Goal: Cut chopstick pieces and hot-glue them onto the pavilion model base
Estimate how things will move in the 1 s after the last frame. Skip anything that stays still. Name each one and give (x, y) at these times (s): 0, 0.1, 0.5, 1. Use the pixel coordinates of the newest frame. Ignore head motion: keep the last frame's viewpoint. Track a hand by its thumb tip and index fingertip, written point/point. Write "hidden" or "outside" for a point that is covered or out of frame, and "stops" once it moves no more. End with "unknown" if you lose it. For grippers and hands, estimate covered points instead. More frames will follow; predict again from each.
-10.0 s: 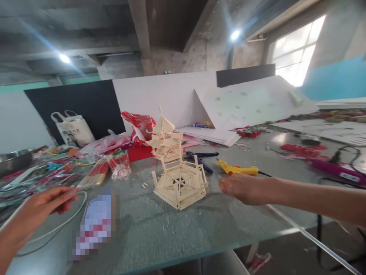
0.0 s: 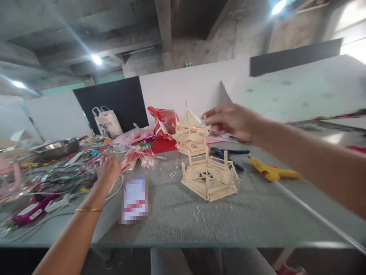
short chopstick piece: (202, 119) (201, 127) (193, 172) (191, 188)
left hand: (126, 163)/(122, 163) (138, 161)/(135, 162) (174, 172)/(170, 174) (175, 175)/(173, 181)

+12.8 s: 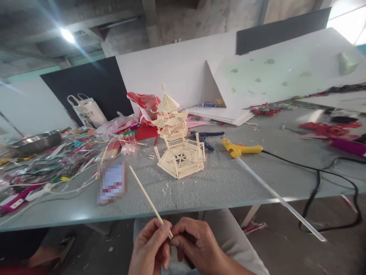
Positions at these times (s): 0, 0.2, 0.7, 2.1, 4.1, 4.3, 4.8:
long wooden chopstick: (150, 202) (152, 201) (151, 200) (159, 187) (151, 177) (157, 177) (167, 175)
short chopstick piece: (170, 235) (170, 235) hidden (177, 222) (156, 216) hidden hidden
left hand: (169, 224)/(167, 234) (170, 223)/(168, 236) (171, 223)/(170, 236) (175, 223)/(178, 224) (157, 221)/(157, 232) (161, 218)/(161, 227) (166, 217)/(168, 226)
right hand: (172, 239)/(171, 245) (175, 241)/(169, 244) (178, 237)/(176, 244) (179, 228)/(180, 239) (156, 211)/(156, 218) (155, 215)/(158, 217) (166, 210)/(169, 218)

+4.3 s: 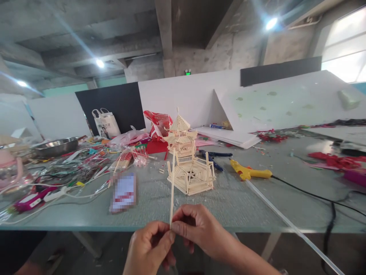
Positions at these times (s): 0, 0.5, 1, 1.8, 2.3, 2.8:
long wooden chopstick: (172, 189) (180, 188) (182, 188) (188, 180) (188, 183) (190, 180)
left hand: (176, 230)/(174, 241) (180, 230)/(181, 241) (184, 228)/(183, 240) (182, 224)/(182, 235) (175, 213)/(182, 218) (181, 214)/(179, 214)
right hand: (171, 226)/(172, 230) (179, 223)/(182, 231) (182, 222)/(183, 230) (182, 219)/(183, 226) (181, 209)/(182, 213) (182, 208)/(182, 212)

